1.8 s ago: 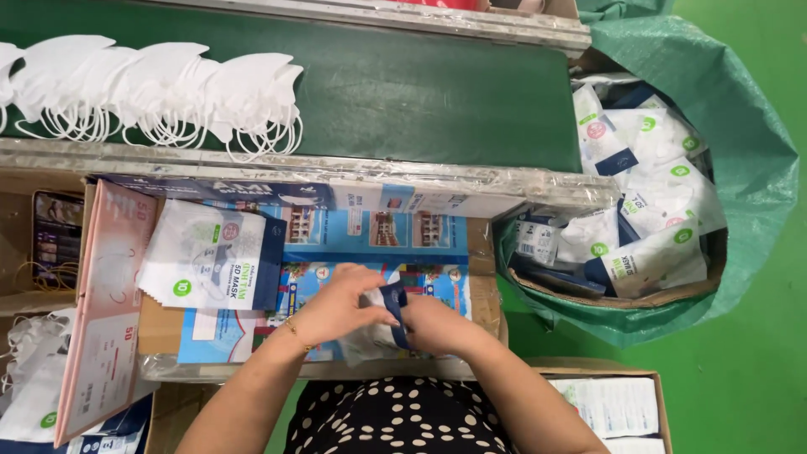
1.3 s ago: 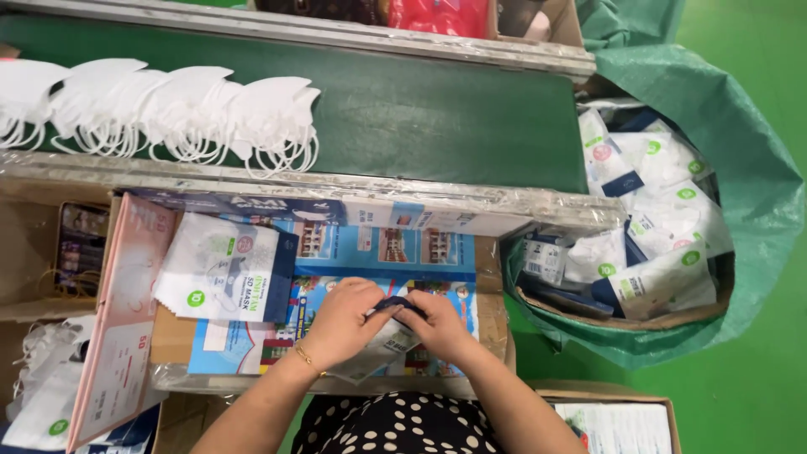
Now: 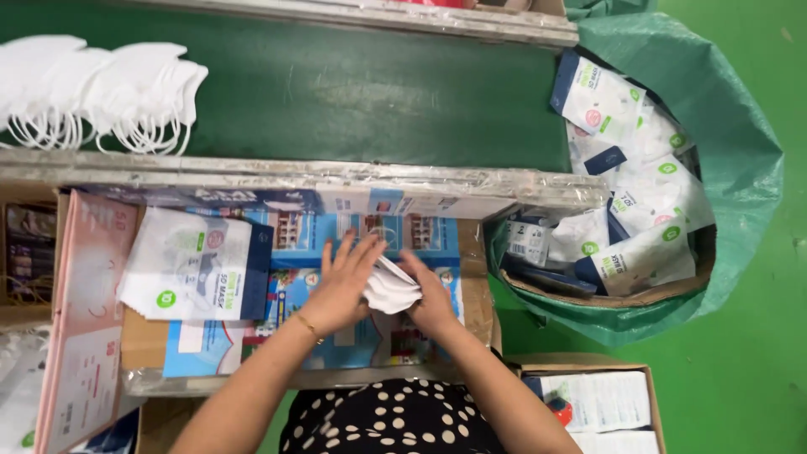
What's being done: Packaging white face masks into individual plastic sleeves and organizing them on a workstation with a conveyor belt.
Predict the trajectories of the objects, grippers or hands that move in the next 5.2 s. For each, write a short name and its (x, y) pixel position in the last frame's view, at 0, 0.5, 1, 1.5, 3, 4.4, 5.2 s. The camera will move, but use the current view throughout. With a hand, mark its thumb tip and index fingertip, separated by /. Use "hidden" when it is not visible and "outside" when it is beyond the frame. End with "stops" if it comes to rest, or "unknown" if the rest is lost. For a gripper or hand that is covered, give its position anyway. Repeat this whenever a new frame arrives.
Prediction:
white and navy mask pouch: (208, 267) (208, 267) (204, 258) (236, 265) (360, 318) (630, 137) (630, 137)
stack of white face masks: (391, 285) (393, 280) (431, 266) (349, 328) hidden hidden hidden
stack of white face masks: (146, 88) (146, 88) (146, 88) (146, 88) (146, 88) (352, 121) (383, 302)
left hand: (374, 309)/(381, 244) (376, 292)/(386, 247) (255, 277)/(251, 259) (296, 260)/(284, 269) (360, 277)/(360, 270) (333, 151)/(329, 128) (369, 294)/(385, 249)
right hand: (398, 294)/(406, 253) (384, 299)/(386, 266) (441, 266)/(434, 263) (373, 308)/(372, 294) (383, 332)/(381, 298) (445, 268)/(470, 229) (385, 305)/(394, 260)

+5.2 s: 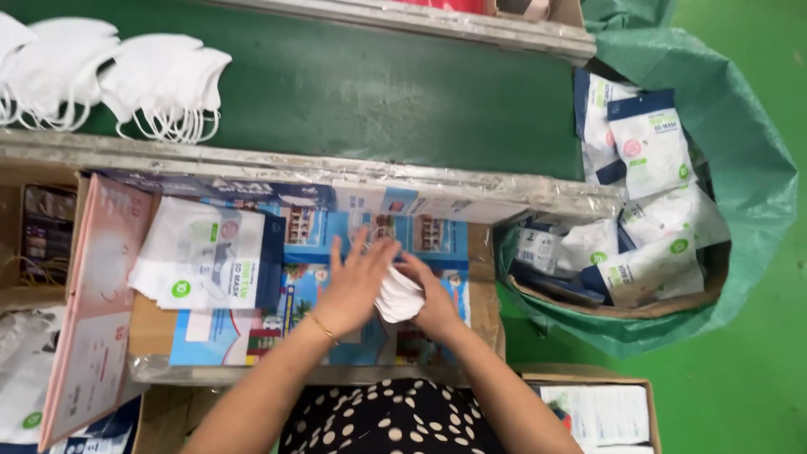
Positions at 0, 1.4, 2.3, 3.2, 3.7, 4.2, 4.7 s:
white and navy mask pouch: (217, 257) (335, 253) (380, 319) (516, 185) (582, 131) stops
stack of white face masks: (397, 294) (404, 267) hidden hidden hidden hidden hidden
stack of white face masks: (165, 78) (165, 78) (165, 78) (165, 78) (400, 205) (396, 285) (482, 295)
left hand: (377, 287)/(395, 243) (375, 281)/(366, 283) (384, 297)/(382, 282) (327, 166)/(301, 120) (375, 232)/(381, 206) (376, 298)/(389, 246) (268, 261)/(262, 247)
right hand: (392, 299)/(404, 255) (391, 278)/(394, 268) (397, 313)/(391, 301) (505, 237)/(491, 226) (436, 272)/(470, 201) (388, 302)/(397, 257) (467, 284)/(455, 283)

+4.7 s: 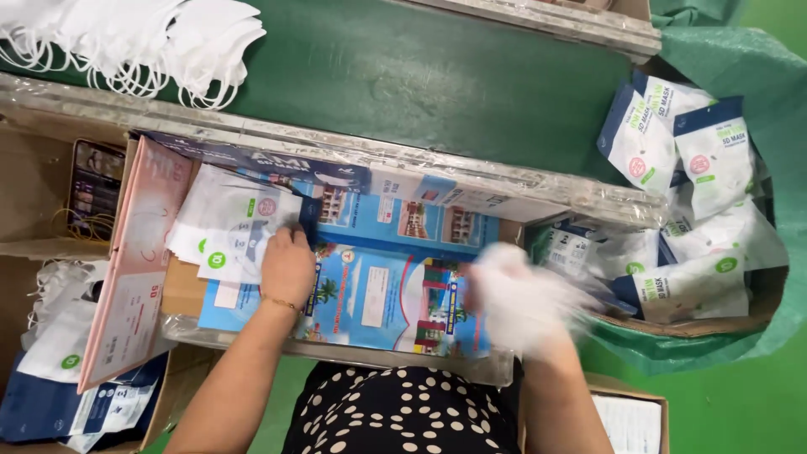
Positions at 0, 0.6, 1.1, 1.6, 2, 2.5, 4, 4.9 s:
white and navy mask pouch: (255, 233) (369, 236) (411, 299) (423, 319) (407, 318) (755, 153) stops
white and navy mask pouch: hidden (267, 229) (267, 229) (267, 229) (267, 229) (267, 229) (249, 229) (387, 273)
stack of white face masks: (523, 303) (397, 286) (427, 269) hidden hidden hidden hidden hidden
stack of white face masks: (212, 43) (212, 43) (212, 43) (212, 43) (212, 43) (247, 30) (475, 261) (425, 265)
left hand: (300, 242)/(296, 228) (389, 263)/(379, 258) (406, 276)/(401, 245) (413, 291)/(410, 275) (409, 284)/(405, 279) (242, 72)/(224, 45) (301, 240)/(296, 234) (400, 264)/(392, 230)
right hand: (498, 287)/(486, 284) (401, 282)/(410, 262) (421, 298)/(412, 293) (422, 304)/(414, 294) (431, 293)/(429, 288) (538, 257)/(530, 244) (472, 270)/(468, 268) (414, 293)/(407, 286)

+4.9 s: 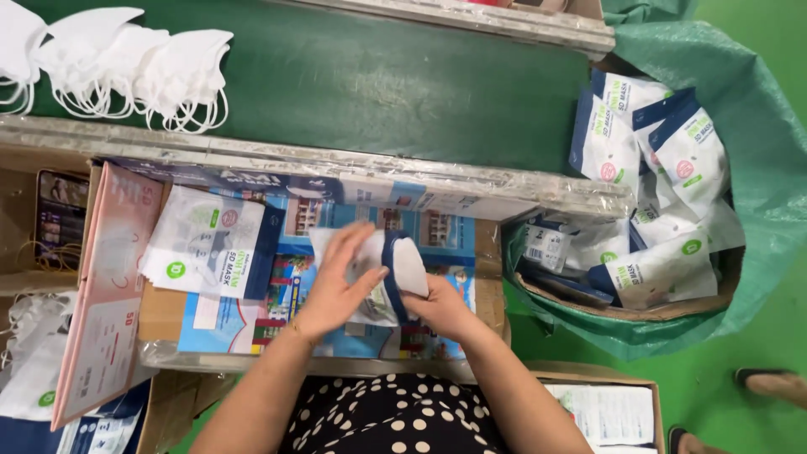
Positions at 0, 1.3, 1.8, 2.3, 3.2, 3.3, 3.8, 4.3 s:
white and navy mask pouch: (366, 275) (647, 162) (686, 169) stops
white and navy mask pouch: (217, 245) (217, 245) (217, 245) (217, 245) (217, 245) (217, 245) (221, 241) (326, 241)
stack of white face masks: (180, 71) (190, 55) (413, 213) (405, 263) (408, 292) (412, 299) (435, 266) (369, 287)
left hand: (383, 268)/(373, 235) (262, 114)/(224, 50) (378, 220)/(387, 202) (382, 271)/(394, 258) (397, 302)/(408, 260) (392, 306)/(401, 267) (279, 262)/(273, 247) (370, 271)/(362, 262)
right hand: (400, 297)/(393, 290) (541, 237)/(525, 224) (467, 262)/(479, 219) (435, 281)/(421, 256) (404, 303)/(404, 280) (411, 303)/(403, 285) (449, 268)/(444, 259) (384, 289)/(388, 272)

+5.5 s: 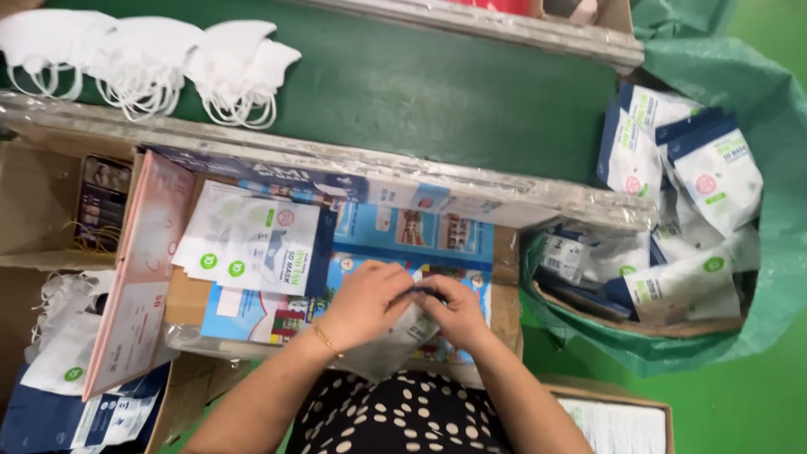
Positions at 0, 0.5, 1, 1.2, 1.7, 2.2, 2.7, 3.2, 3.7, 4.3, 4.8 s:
white and navy mask pouch: (393, 335) (660, 187) (717, 154) stops
white and navy mask pouch: (275, 247) (275, 247) (275, 247) (275, 247) (275, 247) (278, 246) (288, 254) (385, 258) (397, 310) (394, 317) (414, 298)
stack of white face masks: (240, 63) (246, 54) (422, 226) (427, 278) (424, 287) (441, 318) (417, 285) (438, 273) (430, 289) hidden hidden
left hand: (408, 299)/(406, 288) (306, 123)/(277, 49) (390, 239)/(399, 207) (403, 294)/(396, 229) (403, 304)/(420, 258) (337, 266)/(339, 239) (331, 248)/(319, 253) (400, 290)/(392, 287) (403, 283)/(401, 258) (409, 299)/(408, 284) (406, 262)/(406, 256)
right hand: (418, 303)/(416, 288) (598, 260)/(588, 240) (466, 274)/(480, 225) (444, 299)/(444, 272) (412, 306)/(434, 263) (447, 311)/(436, 296) (431, 304)/(428, 278) (419, 278)/(429, 267) (425, 306)/(421, 297) (419, 334)/(427, 290) (474, 284)/(471, 283)

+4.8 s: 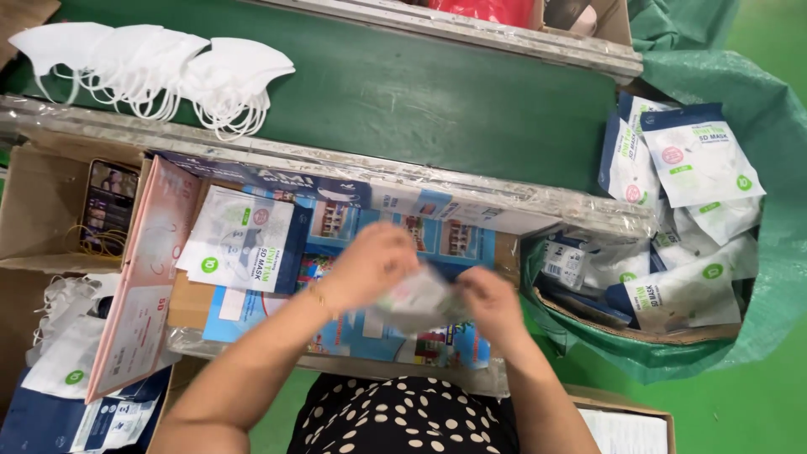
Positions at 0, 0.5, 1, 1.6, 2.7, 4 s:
white and navy mask pouch: (416, 298) (711, 192) stops
white and navy mask pouch: (248, 242) (248, 242) (248, 242) (245, 235) (345, 283) (436, 335)
stack of white face masks: (236, 76) (258, 51) (431, 285) (483, 363) (416, 289) hidden
left hand: (407, 262)/(407, 256) (267, 103)/(259, 91) (413, 316)/(421, 248) (305, 251)/(300, 227) (393, 281)/(390, 281) (402, 301)/(401, 294)
right hand: (475, 284)/(472, 283) (525, 270)/(516, 257) (437, 309)/(446, 264) (472, 316)/(462, 305) (410, 301)/(409, 292) (410, 308)/(411, 298)

